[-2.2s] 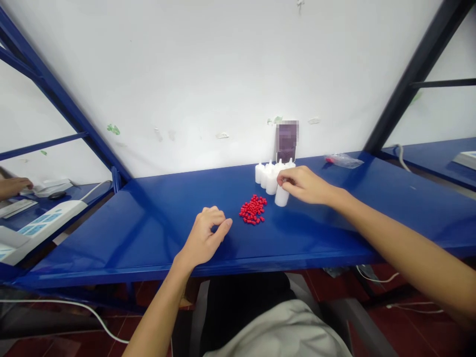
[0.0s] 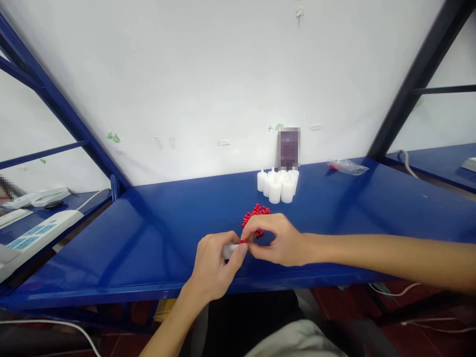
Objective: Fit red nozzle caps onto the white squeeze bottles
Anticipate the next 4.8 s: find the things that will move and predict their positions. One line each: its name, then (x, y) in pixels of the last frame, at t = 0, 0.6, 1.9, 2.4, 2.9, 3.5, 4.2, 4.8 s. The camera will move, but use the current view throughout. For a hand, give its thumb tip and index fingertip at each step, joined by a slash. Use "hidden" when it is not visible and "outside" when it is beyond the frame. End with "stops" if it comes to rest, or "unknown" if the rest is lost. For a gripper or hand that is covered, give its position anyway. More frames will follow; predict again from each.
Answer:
stack of white nozzle lids: (229, 251) (225, 255) (220, 242) (205, 233) (221, 252) (227, 257) (229, 263) hidden
white nozzle lid: hidden hidden (232, 232) (222, 232) stops
red nozzle cap: (242, 241) hidden (236, 227) (228, 225) (220, 223) stops
left hand: (246, 243)/(236, 260) (243, 247)/(230, 262) (235, 237)/(233, 230) (218, 222)/(218, 217) (239, 254)/(233, 258) (241, 251)/(238, 252) (247, 255)/(247, 248) (223, 237)/(226, 241)
right hand: (248, 244)/(245, 244) (238, 254)/(236, 253) (235, 232)/(236, 231) (255, 225)/(254, 226) (248, 236)/(251, 236) (242, 250)/(240, 256) (242, 260)/(242, 264) (244, 257)/(234, 254)

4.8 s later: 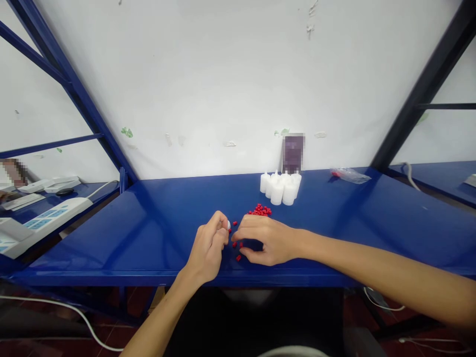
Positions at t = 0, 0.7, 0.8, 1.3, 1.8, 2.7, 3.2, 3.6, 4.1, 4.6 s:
white nozzle lid: (227, 227) (207, 215) (207, 212) (212, 214) (218, 214) (225, 219) (225, 219) (222, 219) (220, 218) (217, 216)
red nozzle cap: hidden (208, 208) (209, 204) (214, 206) (218, 204) (229, 210) (228, 210) (225, 211) (221, 209) (210, 210)
left hand: (224, 230)/(227, 234) (207, 212)/(210, 220) (213, 212)/(213, 215) (216, 212)/(215, 218) (224, 217)/(221, 210) (228, 222)/(225, 212) (227, 221)/(226, 212) (227, 222)/(223, 213) (223, 221)/(217, 220) (222, 220)/(210, 221)
right hand: (242, 251)/(234, 247) (237, 256)/(229, 253) (236, 255)/(228, 251) (236, 246)/(230, 243) (238, 253)/(228, 249) (237, 254)/(235, 252) (238, 245)/(237, 245) (240, 242)/(236, 241) (238, 237)/(238, 239) (240, 236)/(238, 238)

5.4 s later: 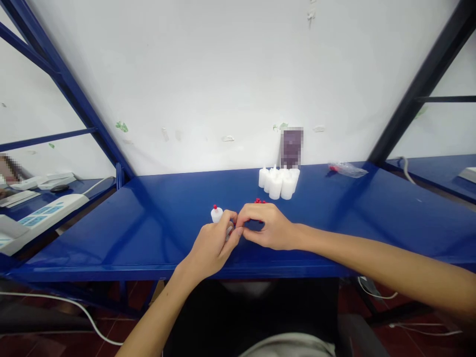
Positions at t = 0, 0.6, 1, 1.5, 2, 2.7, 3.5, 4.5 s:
stack of white nozzle lids: (229, 229) (222, 233) hidden hidden hidden hidden (212, 216) (212, 209)
white nozzle lid: hidden hidden hidden hidden hidden hidden (223, 228) (206, 199)
red nozzle cap: hidden hidden hidden hidden hidden hidden (225, 216) (206, 190)
left hand: (241, 228)/(239, 228) (236, 236)/(235, 235) (233, 236)/(232, 238) (222, 226)/(217, 241) (231, 223)/(235, 230) (232, 232)/(228, 247) (217, 216)/(222, 211) (214, 212)/(218, 214)
right hand: (242, 228)/(241, 234) (256, 255)/(249, 250) (249, 244)/(245, 249) (244, 231)/(235, 235) (240, 230)/(239, 232) (238, 241)/(237, 241) (227, 220)/(226, 220) (237, 212)/(235, 214)

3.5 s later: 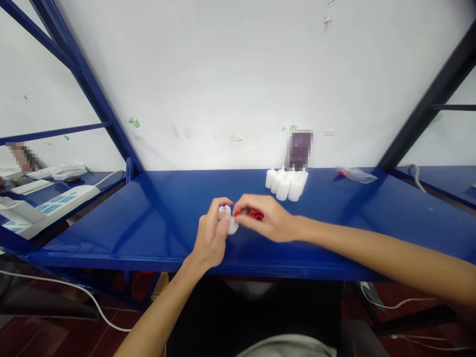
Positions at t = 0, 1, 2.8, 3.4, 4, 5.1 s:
stack of white nozzle lids: (222, 212) (221, 206) (218, 215) (222, 208) hidden (215, 186)
white nozzle lid: (233, 224) (218, 195) stops
red nozzle cap: (237, 212) (217, 187) (217, 187) (217, 187) hidden hidden
red nozzle cap: hidden (234, 215) (234, 215) hidden hidden (215, 177)
left hand: (227, 212)/(231, 208) (222, 209)/(226, 211) (216, 204)/(223, 212) (221, 205)/(224, 219) (219, 207)/(213, 223) (212, 207)/(206, 225)
right hand: (238, 217)/(236, 217) (244, 211)/(242, 212) (235, 209)/(235, 205) (229, 209)/(228, 210) (223, 211)/(208, 213) (220, 183)/(216, 182)

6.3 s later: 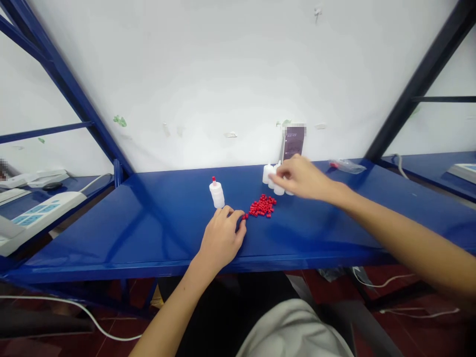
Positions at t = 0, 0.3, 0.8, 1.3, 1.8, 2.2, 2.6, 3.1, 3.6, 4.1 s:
stack of white nozzle lids: hidden (293, 183) (299, 208) (245, 227) (226, 221) (222, 224) (220, 225) (227, 224) (237, 225) (221, 215)
white nozzle lid: hidden hidden hidden hidden hidden hidden hidden (217, 171) (215, 183) (215, 183)
red nozzle cap: hidden hidden hidden hidden hidden hidden hidden (218, 160) (213, 175) (213, 175)
left hand: (243, 220)/(246, 215) (244, 216)/(246, 215) (251, 235)/(257, 236) (258, 226)/(259, 225) (226, 207)/(233, 225) (235, 212)/(230, 232) (232, 217)/(226, 237) (238, 219)/(237, 236) (251, 226)/(240, 223) (231, 206)/(236, 218)
right hand: (272, 176)/(284, 185) (295, 172)/(294, 169) (302, 201)/(299, 200) (262, 202)/(262, 206) (242, 218)/(244, 218) (240, 221)/(235, 223) (231, 228)/(227, 228) (217, 166)/(212, 166) (234, 189)/(226, 184) (241, 208)/(240, 208)

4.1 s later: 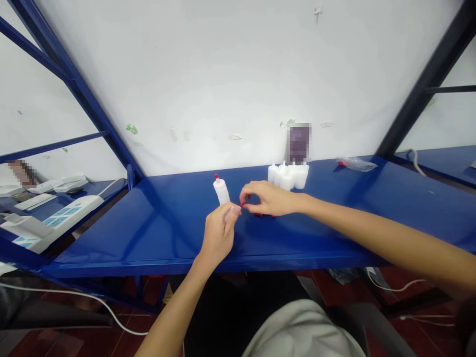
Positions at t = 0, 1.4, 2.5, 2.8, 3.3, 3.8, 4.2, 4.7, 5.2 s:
stack of white nozzle lids: (227, 215) (233, 226) hidden hidden hidden hidden hidden (226, 208) (220, 213)
white nozzle lid: (219, 184) (219, 184) (219, 184) (219, 184) (232, 187) (233, 194) (227, 192) stops
white nozzle lid: hidden (220, 169) (231, 170) (235, 200) (235, 202) (235, 202) (228, 197) stops
red nozzle cap: (216, 177) (216, 177) (216, 177) (216, 177) (229, 181) (233, 188) (227, 186) stops
red nozzle cap: (242, 203) (222, 159) (233, 161) (234, 175) (234, 194) hidden hidden hidden hidden
left hand: (236, 206)/(241, 218) (232, 213)/(237, 229) (231, 212)/(230, 212) (227, 212)/(224, 204) (233, 216)/(233, 216) (229, 214)/(226, 214) (222, 211)/(224, 214) (227, 210)/(231, 208) (223, 215)/(226, 225)
right hand: (246, 208)/(245, 208) (221, 164)/(222, 162) (231, 170)/(230, 172) (236, 198)/(234, 197) (232, 186)/(231, 185) (231, 197)/(230, 188) (225, 200)/(225, 193) (253, 200)/(246, 199) (255, 207)/(256, 211)

